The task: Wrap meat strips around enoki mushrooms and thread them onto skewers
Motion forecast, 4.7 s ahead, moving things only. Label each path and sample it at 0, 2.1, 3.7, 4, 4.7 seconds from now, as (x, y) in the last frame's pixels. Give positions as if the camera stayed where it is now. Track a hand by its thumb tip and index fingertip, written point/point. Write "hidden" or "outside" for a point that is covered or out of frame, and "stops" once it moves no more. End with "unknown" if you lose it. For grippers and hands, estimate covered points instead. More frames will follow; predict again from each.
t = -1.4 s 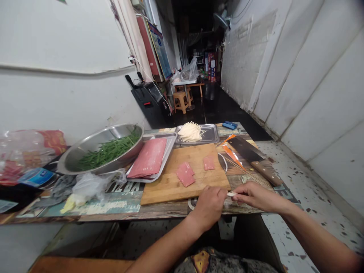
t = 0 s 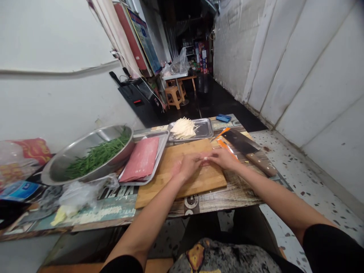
right hand: (207, 159)/(207, 159) (204, 161)/(199, 160) (202, 162)/(202, 161) unknown

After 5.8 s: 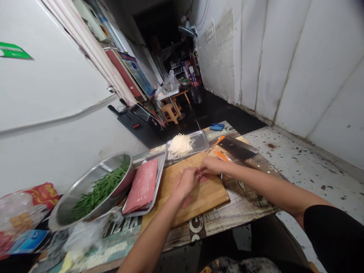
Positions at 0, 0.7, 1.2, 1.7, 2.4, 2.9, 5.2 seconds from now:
left hand: (199, 175)/(200, 176) (197, 174)/(200, 174) (199, 173)/(200, 176) (200, 171)/(200, 175) (199, 170)/(200, 176) (201, 170)/(202, 171) (201, 166)/(204, 165)

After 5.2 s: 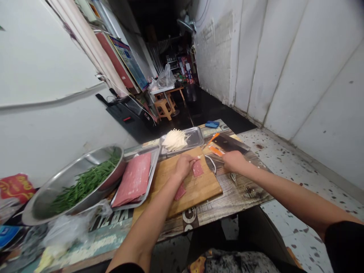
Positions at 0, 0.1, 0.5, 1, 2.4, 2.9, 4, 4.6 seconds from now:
small bunch of enoki mushrooms: (198, 158) (199, 157) (199, 157) (198, 157) (199, 157) hidden (191, 155) (191, 155)
pink meat strip: (194, 161) (194, 161) (195, 160) (194, 161) (195, 160) (196, 158) (195, 152) (195, 152)
pink meat strip: (197, 170) (197, 170) (197, 170) (197, 170) (197, 170) (197, 170) (196, 169) (199, 180)
bamboo skewer: hidden hidden (225, 185) (231, 194) (214, 187) (206, 148) (203, 145) (203, 145)
left hand: (196, 160)/(198, 160) (196, 160)/(198, 160) (196, 160)/(198, 159) (196, 160)/(199, 159) (196, 160)/(198, 161) (197, 155)/(196, 160) (184, 176)/(188, 175) (200, 190)/(202, 187)

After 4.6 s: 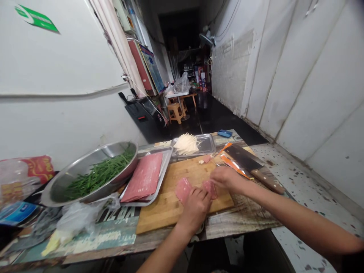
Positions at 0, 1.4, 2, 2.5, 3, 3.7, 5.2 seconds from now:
small bunch of enoki mushrooms: hidden (183, 143) (181, 137) (173, 147) (182, 144) (195, 135) (211, 158)
left hand: (211, 199)/(212, 197) (182, 148)/(182, 144) (183, 139)/(183, 138) (174, 143)/(171, 143) (183, 145)/(182, 144) (194, 136)/(193, 136) (214, 159)/(212, 163)
right hand: (210, 179)/(211, 181) (185, 143)/(186, 144) (182, 134)/(183, 136) (183, 147)/(183, 148) (187, 145)/(187, 147) (194, 132)/(197, 133) (214, 160)/(214, 158)

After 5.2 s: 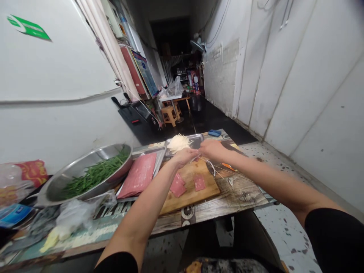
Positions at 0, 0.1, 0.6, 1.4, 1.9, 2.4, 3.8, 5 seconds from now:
small bunch of enoki mushrooms: (198, 153) (199, 154) (196, 145) (196, 150) (196, 157) (198, 174) (199, 184) (199, 181)
left hand: (202, 154)/(200, 157) (201, 156)/(199, 158) (194, 150)/(197, 143) (194, 150)/(196, 155) (197, 157)/(200, 160) (198, 175)/(199, 175) (199, 188)/(202, 185) (197, 184)/(203, 182)
right hand: (201, 154)/(202, 153) (201, 154)/(203, 153) (200, 144)/(201, 145) (196, 151)/(200, 153) (192, 154)/(198, 156) (196, 175)/(199, 176) (201, 185)/(203, 186) (200, 182)/(201, 182)

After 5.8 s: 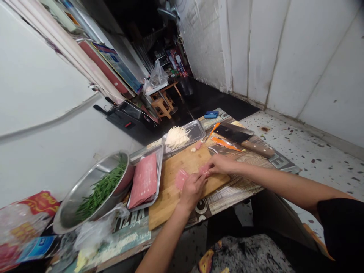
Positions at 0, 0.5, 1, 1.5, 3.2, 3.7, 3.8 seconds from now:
left hand: (206, 179)/(208, 175) (206, 177)/(209, 176) (206, 177)/(207, 174) (204, 173)/(206, 177) stops

